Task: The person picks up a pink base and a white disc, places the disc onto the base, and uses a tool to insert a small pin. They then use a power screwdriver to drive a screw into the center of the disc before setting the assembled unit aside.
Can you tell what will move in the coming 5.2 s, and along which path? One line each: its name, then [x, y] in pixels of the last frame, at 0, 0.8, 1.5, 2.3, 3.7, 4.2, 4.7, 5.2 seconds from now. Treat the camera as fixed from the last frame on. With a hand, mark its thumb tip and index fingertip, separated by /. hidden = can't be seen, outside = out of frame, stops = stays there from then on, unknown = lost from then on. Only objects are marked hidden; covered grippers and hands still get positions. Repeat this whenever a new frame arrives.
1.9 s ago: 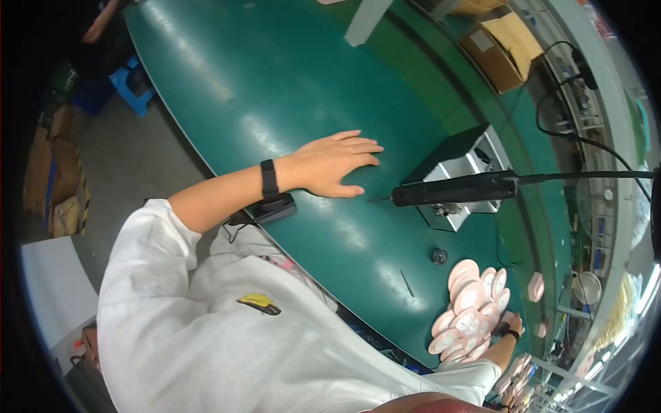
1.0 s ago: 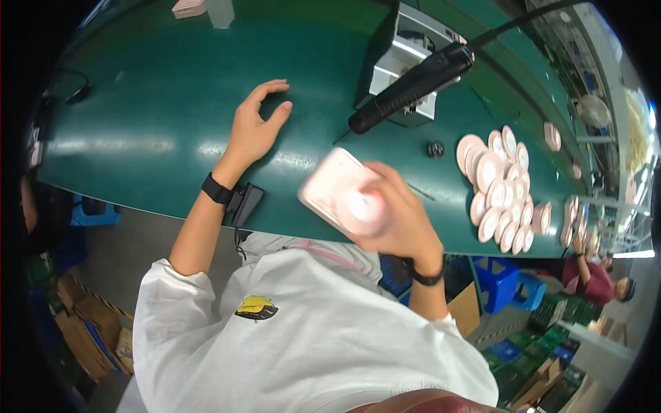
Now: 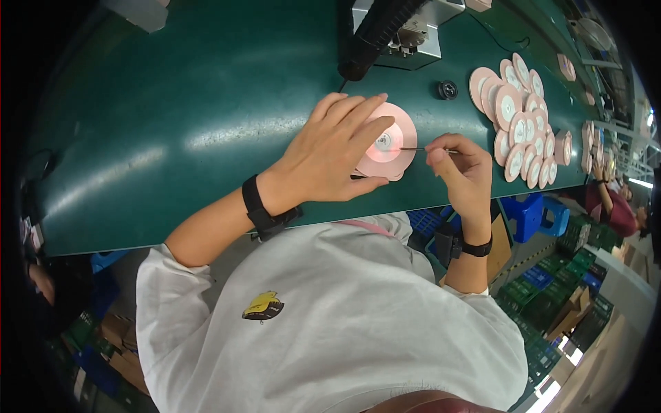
pink record-player unit with disc: [378, 140] [370, 143] [369, 143] [368, 141] [397, 259] [241, 11] outside outside
thin metal pin tool: [421, 149] [384, 143] [379, 140] [381, 142] [420, 125] [404, 121] [409, 117] [409, 117]
pink square base: [97, 34] [97, 34] [97, 34] [97, 34] [97, 34] [97, 34] outside outside
left hand: [378, 180]/[389, 126] [379, 183]/[376, 130] [380, 182]/[375, 132] [379, 178]/[377, 125] [319, 205]/[235, 142] [236, 46]/[189, 13] outside outside
right hand: [439, 143]/[435, 145] [412, 135]/[396, 145] [399, 132]/[397, 143] [396, 142]/[402, 143] [439, 110]/[420, 114] [417, 109]/[414, 111] [426, 120]/[427, 118] [496, 140]/[519, 140]

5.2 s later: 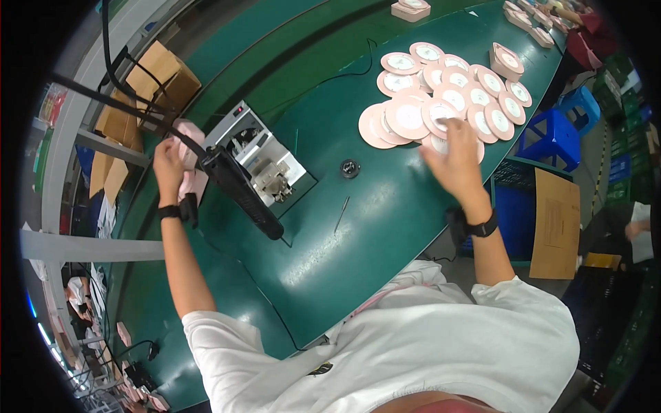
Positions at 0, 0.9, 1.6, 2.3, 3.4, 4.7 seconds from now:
pink record-player unit with disc: [192, 185] [191, 181] [206, 160] [198, 130] stops
pink square base: [188, 140] [242, 269] [242, 269] [242, 269] [286, 291] [306, 251]
pink disc with white center: [465, 151] [461, 140] [465, 140] [466, 143] [286, 289] [299, 251]
black power screwdriver: [242, 192] [242, 192] [242, 192] [242, 192] [242, 192] [222, 145]
left hand: [175, 146]/[174, 145] [209, 169]/[189, 157] [231, 152]/[209, 129] [219, 231]/[193, 224] [311, 302]/[262, 278] [325, 264]/[291, 228]
right hand: [427, 149]/[442, 125] [456, 148]/[469, 130] [458, 148]/[469, 129] [466, 160]/[470, 151] [301, 301]/[278, 271] [209, 163]/[234, 170]

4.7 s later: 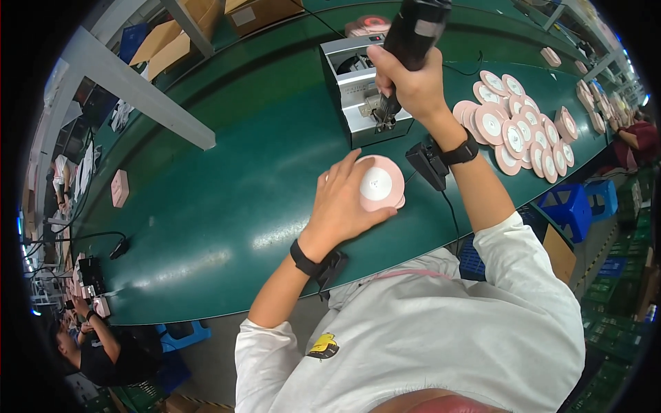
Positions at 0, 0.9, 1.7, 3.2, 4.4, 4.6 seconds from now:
pink square base: [374, 190] [363, 177] stops
pink disc with white center: [376, 184] [369, 170] stops
black power screwdriver: [411, 43] [395, 88] [393, 89] [391, 88] [390, 92] [391, 94]
left hand: [385, 210]/[371, 161] [378, 198]/[356, 151] stops
right hand: [371, 51]/[384, 72] [352, 110]/[359, 117] [347, 115]/[354, 119] [345, 114]/[355, 120] [348, 107]/[356, 117] [347, 108]/[357, 119]

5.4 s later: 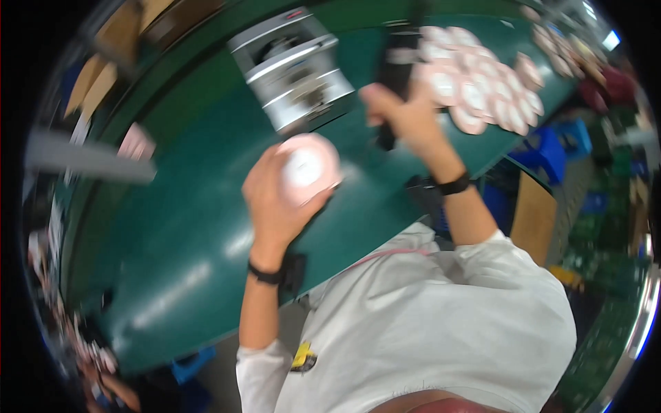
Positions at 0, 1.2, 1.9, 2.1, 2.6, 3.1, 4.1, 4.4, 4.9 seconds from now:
pink square base: [304, 176] [200, 217] [202, 211] [201, 212] [167, 138] [169, 114] stops
pink disc with white center: [305, 167] [216, 201] [220, 183] [218, 187] [168, 125] [161, 99] hidden hidden hidden
black power screwdriver: [397, 83] [324, 113] stops
pink record-player unit with disc: [528, 71] [546, 71] [538, 64] [533, 53] [388, 208] [341, 213] stops
pink square base: [136, 144] [136, 144] [136, 144] [136, 144] [136, 144] [220, 60] [198, 224] [199, 240] [196, 241]
pink disc with white center: hidden hidden hidden hidden hidden hidden [436, 182] [254, 181] [237, 183]
left hand: [323, 191]/[292, 150] [238, 218]/[185, 202] [243, 196]/[196, 178] [242, 195]/[193, 178] [185, 118]/[144, 128] [236, 54]/[196, 67] [240, 212]/[206, 183] [249, 224]/[212, 184] [251, 225]/[204, 180]
right hand: [366, 93]/[377, 98] [533, 68]/[541, 75] [530, 64]/[549, 71] [543, 65]/[550, 56] [429, 234]/[404, 172] [378, 227]/[370, 182] [453, 178]/[436, 169] [293, 161]/[247, 168] [268, 199]/[230, 165]

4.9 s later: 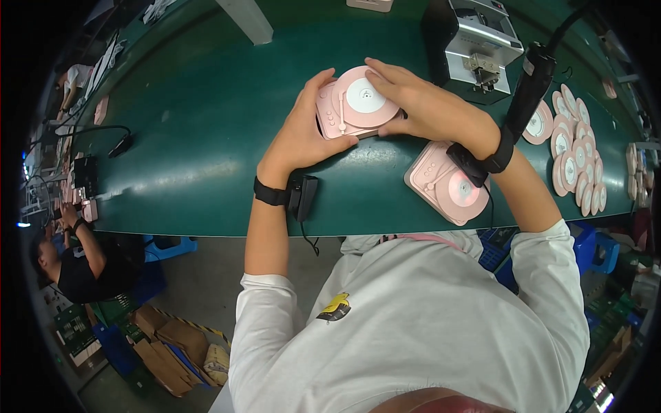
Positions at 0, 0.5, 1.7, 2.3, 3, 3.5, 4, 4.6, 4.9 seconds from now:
black power screwdriver: [527, 94] [527, 94] [564, 44] [521, 41] [479, 26] [468, 30] [573, 113] [560, 99] [542, 96]
pink square base: [354, 107] [376, 98] [422, 109] [417, 109] [414, 110] [412, 110] [414, 113] outside outside
pink disc with white center: [367, 95] [371, 95] [415, 105] [415, 104] [416, 104] [415, 104] [413, 104] outside outside
left hand: [353, 141]/[333, 73] [365, 136]/[347, 73] [418, 139]/[410, 86] [419, 138]/[410, 85] [423, 140]/[411, 86] [421, 140]/[410, 85] [407, 138]/[407, 82] [445, 221]/[472, 173] [442, 217]/[465, 165]
right hand: [386, 128]/[371, 75] [509, 76]/[549, 74] [547, 16]/[543, 25] [482, 15]/[484, 24] [436, 14]/[447, 28] [431, 16]/[443, 33] [553, 48]/[550, 59] [515, 107]/[529, 90] [498, 156]/[511, 140]

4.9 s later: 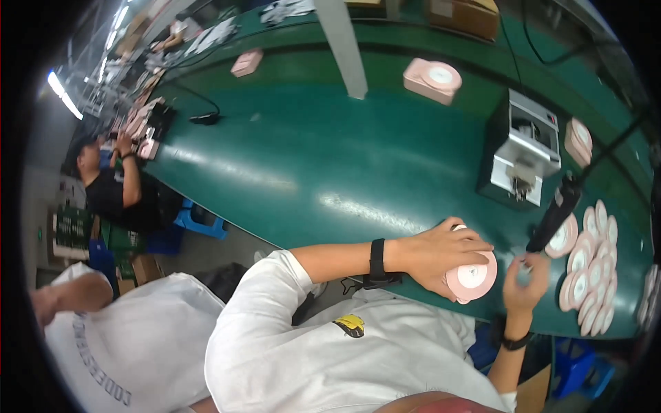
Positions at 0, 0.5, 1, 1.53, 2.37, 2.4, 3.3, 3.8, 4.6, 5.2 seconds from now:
thin metal pin tool: [512, 250] [511, 252] [499, 245] [500, 230] [486, 235] [486, 236] [489, 235] [493, 232] hidden hidden
pink record-player unit with disc: [467, 268] [449, 208] [449, 211] [466, 239] [464, 238] [464, 239] hidden hidden [461, 238] [461, 238]
left hand: [451, 298]/[487, 259] [437, 234]/[457, 188] [437, 236]/[456, 190] [444, 264]/[471, 212] stops
right hand: [520, 259]/[535, 248] [504, 262]/[511, 256] [501, 252]/[505, 242] [505, 226]/[505, 228] [485, 235]/[487, 240] [485, 235]/[488, 240] [492, 235]/[483, 235] [485, 234]/[480, 228] [507, 229]/[503, 219] [491, 243]/[489, 252]

